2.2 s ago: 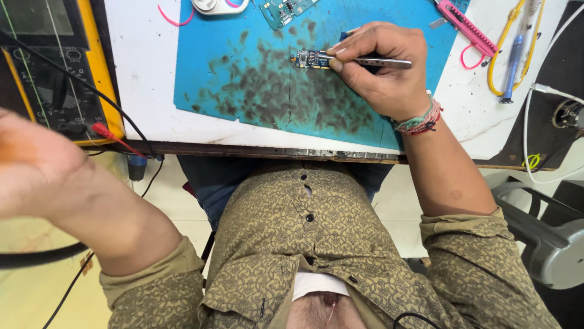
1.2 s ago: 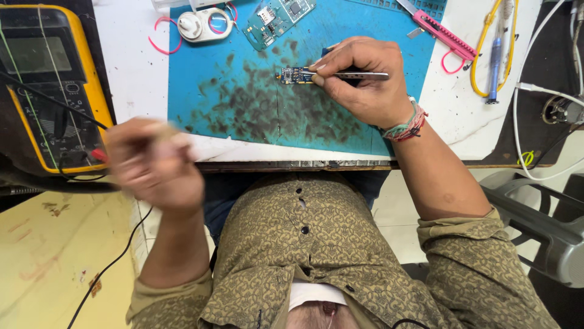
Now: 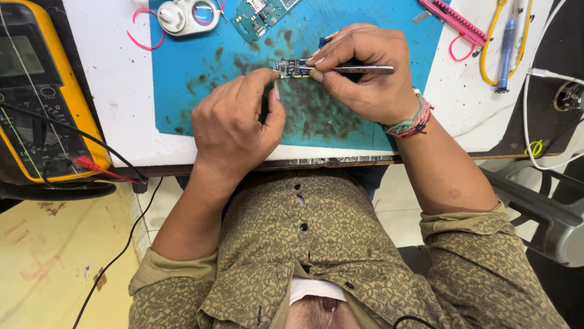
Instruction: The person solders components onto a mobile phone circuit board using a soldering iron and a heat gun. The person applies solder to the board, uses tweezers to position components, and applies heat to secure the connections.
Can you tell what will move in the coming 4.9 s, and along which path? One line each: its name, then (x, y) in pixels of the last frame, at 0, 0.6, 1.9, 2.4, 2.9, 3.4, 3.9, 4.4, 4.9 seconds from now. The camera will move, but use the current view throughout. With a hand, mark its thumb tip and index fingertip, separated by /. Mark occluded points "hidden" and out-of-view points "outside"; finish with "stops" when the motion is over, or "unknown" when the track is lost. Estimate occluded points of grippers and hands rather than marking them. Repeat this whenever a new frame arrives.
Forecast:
blue phone circuit board: (305, 69) (327, 66) (329, 66) (331, 61) (327, 63) (326, 65) (327, 60) (327, 61) (324, 53)
metal tweezers: (352, 69) hidden (403, 30) stops
pink utility knife: (451, 19) (451, 19) (452, 15) (314, 69) (328, 76) (331, 79) (332, 76) (286, 70) (292, 62)
left hand: (272, 91)/(272, 76) (273, 95)/(272, 81) (278, 94)/(276, 81) stops
right hand: (320, 72)/(325, 71) (402, 9)/(406, 39) (460, 44)/(460, 14) (331, 89)/(320, 69) (337, 92)/(311, 76) (333, 94)/(311, 79) (331, 90)/(311, 72) (329, 89)/(312, 74) (332, 86)/(314, 69)

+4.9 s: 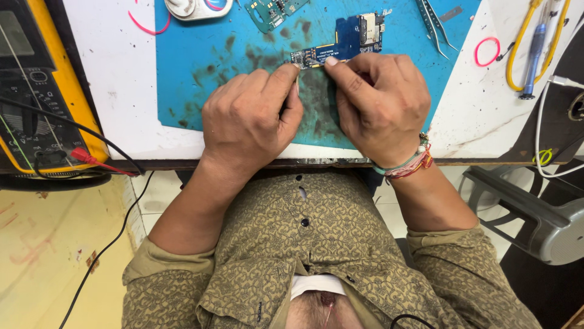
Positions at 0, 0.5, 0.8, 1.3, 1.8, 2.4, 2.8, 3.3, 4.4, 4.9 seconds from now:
blue phone circuit board: (343, 44) (344, 43) (343, 45) (343, 45) (344, 44) (343, 43) (343, 41) (341, 45) (341, 43) (342, 61)
pink utility knife: (319, 64) (322, 53) (321, 61) (362, 76) (322, 53) (322, 53) (325, 50) (317, 70) (330, 48) (345, 26)
right hand: (347, 80)/(331, 61) (346, 78)/(331, 60) (345, 80)/(329, 61) (346, 79)/(331, 60) (344, 80)/(329, 61) (346, 79)/(327, 61) (345, 76)/(332, 57) (345, 83)/(329, 67) (354, 64)/(347, 49) (370, 47)/(363, 39)

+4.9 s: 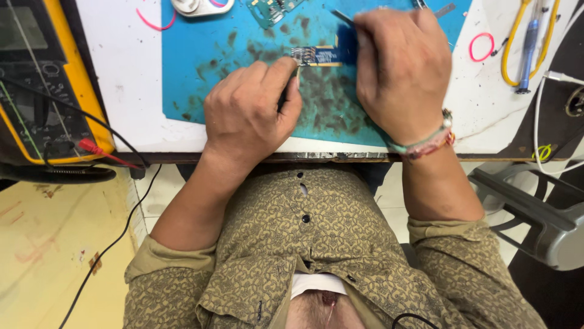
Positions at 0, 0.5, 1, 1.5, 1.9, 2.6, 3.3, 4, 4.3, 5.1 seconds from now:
blue phone circuit board: (343, 53) (322, 69) (320, 69) (319, 69) (320, 69) (320, 69) (321, 70) (320, 69) (319, 68) (342, 75)
pink utility knife: (346, 18) (321, 58) (319, 59) (318, 59) (320, 60) (320, 59) (320, 60) (319, 60) (318, 59) (379, 47)
right hand: (370, 40)/(364, 31) (340, 70)/(336, 61) (337, 75)/(333, 65) (334, 74)/(334, 63) (335, 75)/(334, 64) (336, 75)/(334, 65) (335, 74)/(333, 64) (336, 75)/(333, 64) (334, 75)/(331, 63) (372, 68)/(384, 70)

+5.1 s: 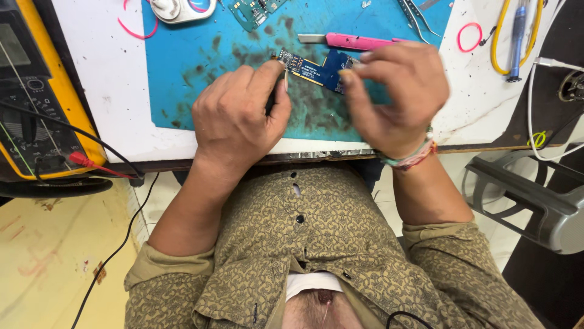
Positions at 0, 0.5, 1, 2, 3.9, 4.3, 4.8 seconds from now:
blue precision screwdriver: (518, 35) (517, 31) (517, 28) (393, 50) (364, 94) (365, 103) (339, 115)
clear plastic flux syringe: hidden hidden hidden hidden hidden (244, 78) (253, 90)
left hand: (282, 81)/(278, 66) (284, 87)/(278, 60) (285, 96)/(285, 39) (286, 95)/(285, 48) unknown
right hand: (357, 64)/(368, 66) (512, 46)/(519, 26) (509, 51)/(523, 32) (387, 46)/(402, 40) (356, 90)/(365, 80) (357, 103)/(364, 92) (332, 117)/(336, 108)

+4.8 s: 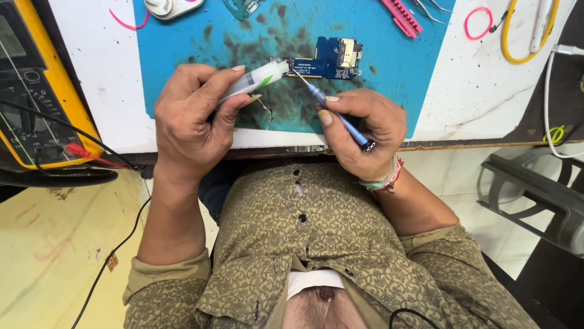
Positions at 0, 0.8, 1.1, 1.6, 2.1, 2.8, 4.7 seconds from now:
clear plastic flux syringe: (245, 84) (249, 87) (231, 74) (183, 36) stops
left hand: (251, 94)/(237, 67) (253, 96)/(240, 71) (237, 79)/(220, 58) (260, 92)/(255, 76) (274, 97)/(273, 78) (271, 95)/(270, 81) (271, 95)/(270, 82)
right hand: (328, 112)/(332, 102) (328, 111)/(331, 99) (332, 106)/(337, 92) (320, 105)/(325, 97) stops

